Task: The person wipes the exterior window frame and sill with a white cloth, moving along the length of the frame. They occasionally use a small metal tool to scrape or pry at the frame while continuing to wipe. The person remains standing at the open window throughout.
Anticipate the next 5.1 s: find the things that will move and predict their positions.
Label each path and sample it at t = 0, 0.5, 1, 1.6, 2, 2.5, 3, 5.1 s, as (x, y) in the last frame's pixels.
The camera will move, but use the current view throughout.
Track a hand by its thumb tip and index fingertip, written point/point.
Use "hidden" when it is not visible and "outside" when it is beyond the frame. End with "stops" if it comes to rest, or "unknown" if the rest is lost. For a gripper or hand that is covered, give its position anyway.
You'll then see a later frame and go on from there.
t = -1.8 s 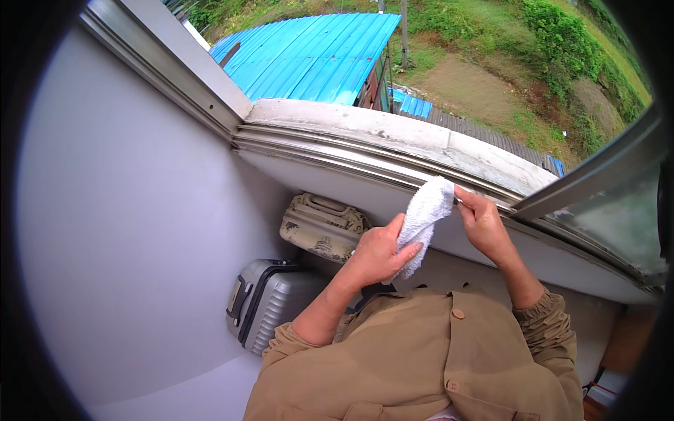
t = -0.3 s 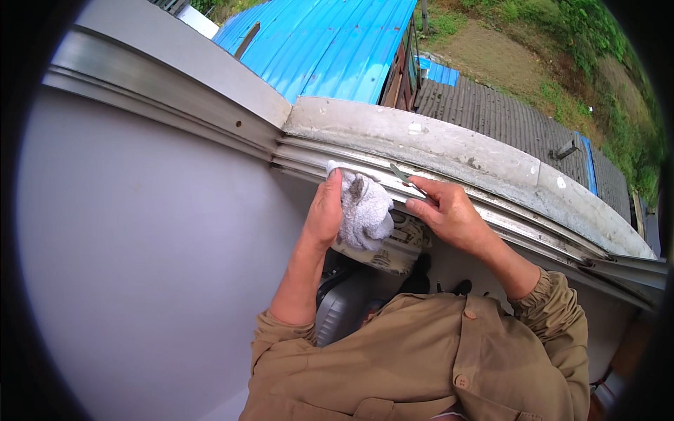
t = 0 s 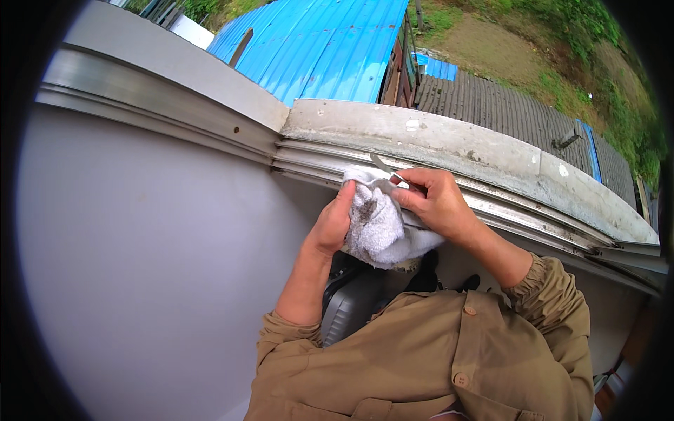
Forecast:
white cloth with blue marks: (379, 223) (347, 176) (384, 173) (502, 212) (546, 233) (538, 257) (558, 232) (552, 105)
small metal scraper tool: (390, 172) (422, 146) (535, 201) (571, 286) (582, 315) (580, 291) (578, 278) (568, 295)
left hand: (348, 182)/(376, 183) (357, 185)/(357, 171) (401, 193)/(396, 188) (536, 230)/(530, 230) (577, 235)/(569, 235) (550, 214)/(550, 214) (575, 244)/(587, 237) (560, 54)/(562, 52)
right hand: (401, 193)/(399, 184) (434, 161)/(433, 155) (535, 214)/(532, 203) (566, 296)/(567, 287) (577, 322)/(577, 314) (579, 302)/(579, 294) (575, 286)/(575, 278) (563, 306)/(563, 299)

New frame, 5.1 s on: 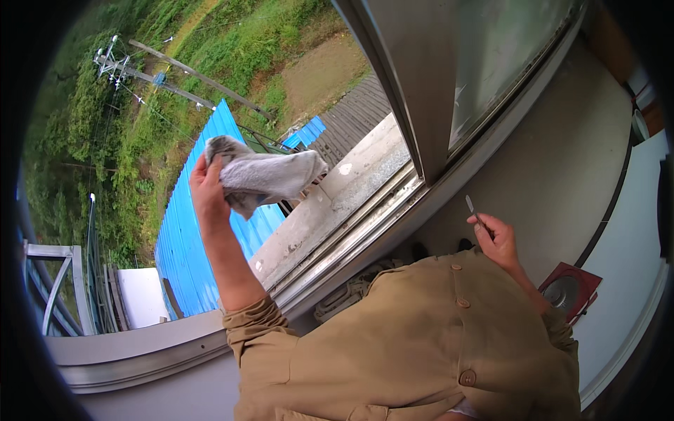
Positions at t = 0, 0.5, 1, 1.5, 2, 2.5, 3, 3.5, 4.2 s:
white cloth with blue marks: (263, 177) (346, 188) (347, 188) (341, 190) (340, 186) (336, 186) (338, 184) (276, 156) (341, 176)
small metal scraper tool: (473, 210) (474, 207) (479, 210) (487, 206) (491, 207) (479, 209) (491, 210) (481, 202) (481, 209)
left hand: (223, 154)/(225, 144) (383, 207)/(399, 185) (377, 214)/(380, 199) (364, 218)/(369, 213) (370, 210)/(377, 202) (402, 182)/(412, 177) (377, 210)/(389, 208) (240, 141)/(253, 134) (359, 169)/(336, 123)
right hand: (479, 223)/(473, 218) (479, 220)/(473, 218) (486, 225)/(479, 223) (492, 221)/(486, 218) (494, 221)/(488, 218) (481, 224)/(476, 221) (488, 225)/(484, 220) (480, 218)/(475, 214) (481, 225)/(475, 221)

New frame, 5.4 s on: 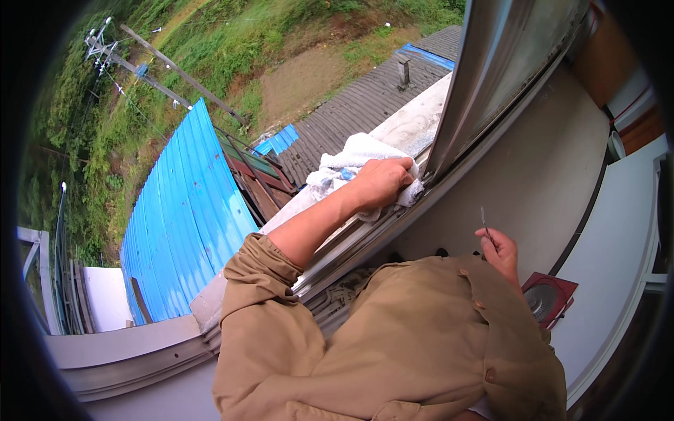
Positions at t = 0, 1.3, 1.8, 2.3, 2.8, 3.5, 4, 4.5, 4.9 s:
white cloth with blue marks: (358, 165) (325, 129) (392, 146) (389, 149) (379, 155) (349, 181) (241, 181) (175, 198) (194, 241)
small metal scraper tool: (485, 225) (476, 208) (476, 193) (484, 193) (488, 195) (472, 203) (456, 206) (445, 209) (443, 195)
left hand: (399, 189)/(406, 188) (313, 78)/(343, 72) (443, 121)/(443, 128) (439, 159)/(439, 155) (412, 175)/(412, 173) (330, 235)/(345, 232) (183, 177)/(193, 152) (73, 212)/(77, 184) (114, 269)/(119, 251)
right hand: (484, 239)/(479, 236) (474, 222)/(469, 221) (476, 209)/(471, 207) (480, 201)/(476, 200) (485, 208)/(479, 206) (470, 213)/(465, 212) (455, 217)/(449, 215) (446, 221)/(440, 220) (444, 207)/(437, 205)

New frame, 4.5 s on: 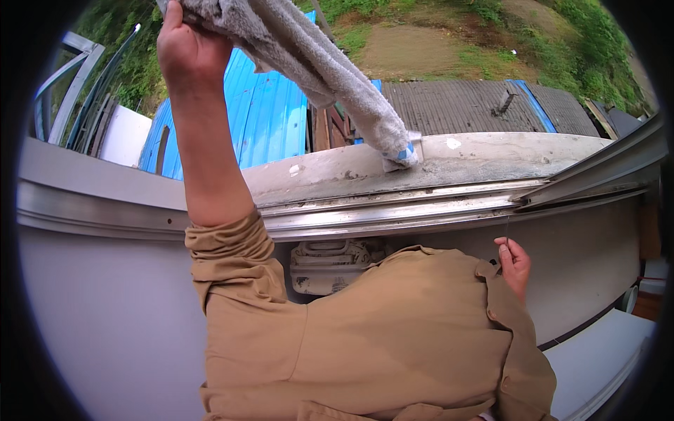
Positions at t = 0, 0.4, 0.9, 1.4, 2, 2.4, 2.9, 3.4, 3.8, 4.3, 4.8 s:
white cloth with blue marks: (295, 58) (265, 118) (297, 178) (298, 177) (318, 168) (353, 166) (436, 144) (274, 126) (243, 190) (266, 194) (381, 164)
small metal scraper tool: (507, 236) (511, 223) (495, 206) (496, 207) (500, 210) (505, 208) (518, 216) (516, 216) (499, 211) (504, 213) (514, 221)
left hand: (163, 9)/outside (160, 102)/(177, 86) (219, 213)/(216, 212) (255, 203)/(242, 209) (331, 197)/(318, 200) (395, 192)/(389, 187) (468, 98)/(476, 107) (199, 107)/(224, 105) (258, 193)/(251, 203) (323, 195)/(313, 195) (458, 176)/(449, 176)
right hand: (501, 246)/(497, 242) (505, 233)/(501, 228) (494, 218)/(491, 221) (496, 221)/(491, 220) (501, 224)/(496, 220) (506, 221)/(501, 217) (520, 225)/(514, 223) (510, 224)/(504, 224) (492, 221)/(487, 223) (498, 221)/(493, 223) (513, 232)/(509, 228)

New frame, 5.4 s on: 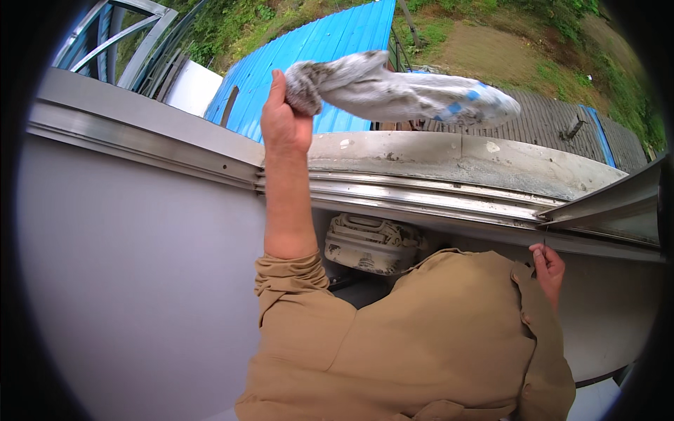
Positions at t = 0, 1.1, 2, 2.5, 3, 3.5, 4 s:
white cloth with blue marks: (390, 93) (401, 151) (500, 60) (544, 175) hidden hidden (592, 404)
small metal scraper tool: (544, 242) (535, 240) (557, 260) hidden hidden hidden hidden
left hand: (279, 73)/(296, 66) (450, 189)/(444, 191) (496, 28)/(513, 37) (531, 149)/(534, 166) (521, 151)/(528, 148) (559, 206)/(563, 211) (542, 101)/(549, 93)
right hand: (536, 251)/(533, 251) (531, 245)/(526, 244) (535, 260)/(545, 244) (557, 184)/(573, 159) unknown

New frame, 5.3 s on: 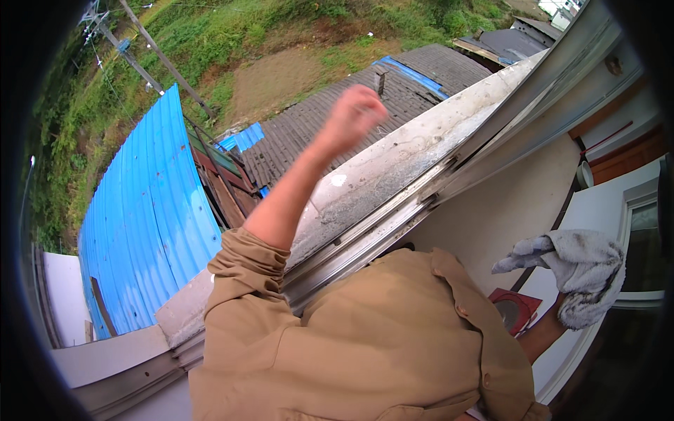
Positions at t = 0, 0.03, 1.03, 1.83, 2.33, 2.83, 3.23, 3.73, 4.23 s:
white cloth with blue marks: (577, 268) (579, 269) (575, 260) (567, 247) (556, 237) (568, 247) (554, 253) (510, 225) (453, 237)
left hand: (383, 113)/(384, 117) (354, 117)/(354, 117) (409, 189)/(406, 189) (344, 123)/(350, 121) (475, 225)/(459, 237) (492, 215)/(489, 236) (468, 219)/(468, 217) (332, 140)/(317, 106) (373, 150)/(356, 145)
right hand: (585, 264)/(598, 248) (585, 263)/(599, 246) (588, 262)/(596, 241) (565, 250)/(560, 206) (597, 224)/(580, 183) (616, 223)/(600, 183) unknown

